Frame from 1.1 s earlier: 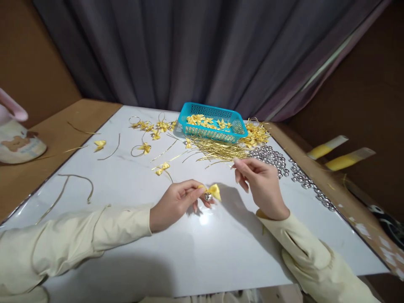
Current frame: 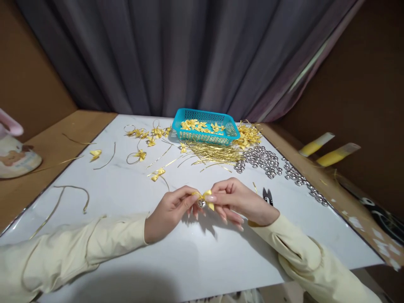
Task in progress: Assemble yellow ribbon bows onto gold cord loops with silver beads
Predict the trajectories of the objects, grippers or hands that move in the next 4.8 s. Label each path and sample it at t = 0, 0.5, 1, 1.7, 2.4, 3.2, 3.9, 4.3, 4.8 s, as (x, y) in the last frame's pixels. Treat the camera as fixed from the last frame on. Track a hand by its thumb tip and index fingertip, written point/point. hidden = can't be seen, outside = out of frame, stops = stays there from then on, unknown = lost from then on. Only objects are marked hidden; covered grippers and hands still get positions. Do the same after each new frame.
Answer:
yellow ribbon bow with silver bead: (205, 199) (200, 185) (196, 181) (201, 192) (199, 186) (206, 206) (204, 203) (210, 203) (209, 196)
gold cord: (215, 194) (211, 193) (206, 192) (214, 176) (201, 206) (200, 196) (198, 188) stops
gold twist tie: hidden hidden hidden hidden hidden (205, 166) (210, 210) (207, 210) (203, 209)
left hand: (198, 195)/(201, 202) (200, 187)/(207, 195) (195, 180)/(200, 185) (200, 190)/(204, 198) (198, 185)/(200, 194) (205, 204)/(208, 204) (189, 179)/(189, 180) (188, 183)/(191, 174) (191, 178)/(187, 182)
right hand: (210, 200)/(214, 207) (199, 203)/(194, 202) (215, 191)/(214, 188) (225, 162)/(224, 163) (215, 239)/(211, 229) (217, 166)/(217, 168) (205, 197)/(203, 186) (216, 198)/(207, 194) (215, 190)/(215, 192)

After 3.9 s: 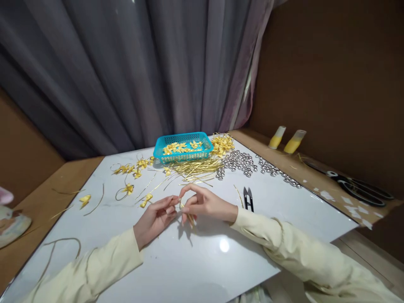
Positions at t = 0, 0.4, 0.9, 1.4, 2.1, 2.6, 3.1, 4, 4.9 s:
yellow ribbon bow with silver bead: (188, 217) (189, 215) (188, 209) stops
gold cord: (181, 205) (181, 202) (180, 202) (181, 194) stops
gold twist tie: (191, 221) (188, 222) (185, 222) (182, 223) (190, 223) (187, 222) (185, 219) (189, 218) (190, 224)
left hand: (173, 199)/(173, 200) (173, 203)/(174, 194) (173, 197)/(171, 202) (175, 213)/(173, 225) (185, 226)/(187, 231) (180, 218)/(180, 225) (179, 213)/(177, 220) (187, 219)/(188, 226) (188, 225)/(188, 231)
right hand: (183, 210)/(183, 201) (192, 208)/(186, 207) (190, 202)/(193, 204) (190, 214)/(191, 217) (195, 221)/(195, 222) (193, 221)/(194, 222) (192, 216)/(194, 218) (193, 217)/(193, 219) (195, 224)/(193, 229)

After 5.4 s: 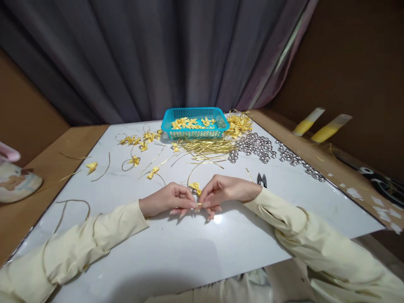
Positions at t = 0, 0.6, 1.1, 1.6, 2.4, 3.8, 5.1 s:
left hand: (197, 206)/(193, 209) (198, 208)/(196, 211) (199, 213)/(195, 216) (199, 212)/(198, 217) (198, 206)/(197, 215) (188, 187)/(193, 187) (191, 191)/(195, 195)
right hand: (205, 208)/(200, 211) (205, 208)/(202, 213) (204, 213)/(202, 216) (204, 212)/(203, 215) (206, 207)/(200, 210) (200, 190)/(196, 199) (199, 189)/(194, 193)

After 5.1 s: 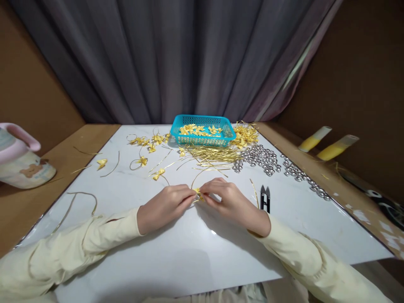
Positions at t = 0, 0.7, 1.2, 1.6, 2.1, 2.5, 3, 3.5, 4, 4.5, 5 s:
yellow ribbon bow with silver bead: (198, 194) (200, 195) (198, 196) (198, 195) (202, 184) (203, 179) (205, 181) (211, 174) (215, 174) (215, 178) (215, 179)
gold cord: (195, 178) (203, 174) (204, 209) (200, 207) (198, 197) (198, 195) (199, 194) (200, 194) (201, 198) stops
gold twist tie: hidden (206, 187) (209, 194) (206, 193) (208, 194) (210, 195) (212, 196) (214, 189) (215, 190) (217, 189) hidden
left hand: (195, 196)/(198, 200) (199, 183)/(202, 183) (198, 192)/(198, 196) (203, 188)/(202, 194) (207, 176)/(207, 179) (205, 169)/(203, 174) (195, 180)/(195, 186) (208, 175)/(210, 180) (210, 180)/(214, 180) (213, 183)/(215, 184) (211, 183)/(216, 185)
right hand: (204, 195)/(198, 198) (215, 188)/(206, 192) (218, 194)/(214, 202) (212, 193)/(208, 196) (209, 185)/(207, 191) (212, 183)/(210, 191) (218, 185)/(214, 195) (224, 178)/(216, 186) (226, 179)/(216, 186) (224, 180)/(215, 186) (226, 179)/(220, 183)

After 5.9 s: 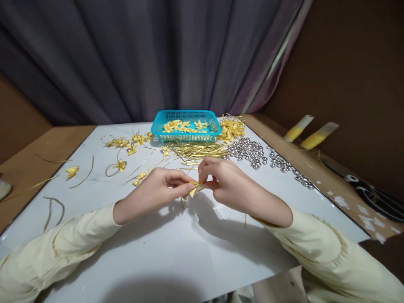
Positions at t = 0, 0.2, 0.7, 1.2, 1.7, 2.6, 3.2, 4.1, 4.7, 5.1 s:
yellow ribbon bow with silver bead: (194, 189) (194, 187) (195, 189) (196, 190) (194, 192) (193, 190) (194, 191) (196, 197) (196, 194) (195, 193)
left hand: (194, 186)/(197, 192) (198, 188)/(198, 193) (196, 187)/(196, 194) (198, 191)/(196, 196) (196, 191)/(195, 197) (196, 190)/(196, 195) (194, 197)/(198, 190) (194, 198)/(195, 190) (199, 190)/(195, 192) (199, 189)/(193, 200)
right hand: (213, 184)/(205, 190) (210, 185)/(204, 191) (211, 187)/(206, 190) (206, 189)/(205, 192) (202, 189)/(199, 192) (212, 190)/(203, 195) (213, 192)/(204, 197) (214, 196)/(207, 203) (214, 192)/(205, 198) (214, 192)/(205, 197)

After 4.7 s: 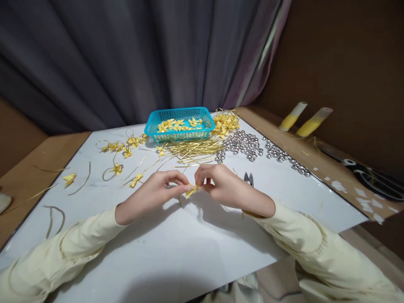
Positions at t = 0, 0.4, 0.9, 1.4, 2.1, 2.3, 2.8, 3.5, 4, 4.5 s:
yellow ribbon bow with silver bead: (191, 191) (191, 190) (190, 189) (190, 190) (191, 189) (191, 189) (183, 176) (177, 179) stops
gold cord: (180, 201) (180, 201) hidden hidden hidden hidden (180, 197) (180, 188) stops
gold twist tie: hidden hidden hidden hidden hidden hidden (194, 190) (194, 199) (197, 206) (198, 208)
left hand: (193, 187)/(190, 189) (193, 186)/(189, 197) (193, 187)/(189, 199) (193, 189)/(190, 200) (195, 194)/(191, 201) (194, 195)/(190, 200) (183, 174)/(183, 184) (190, 205)/(193, 203) (194, 208)/(195, 214) (194, 212)/(194, 220)
right hand: (209, 187)/(200, 194) (209, 188)/(200, 193) (208, 187)/(201, 194) (209, 185)/(200, 190) (208, 186)/(201, 192) (208, 188)/(202, 194) (208, 188)/(201, 193) (200, 199)/(199, 201) (207, 203)/(202, 210) (211, 206)/(200, 213)

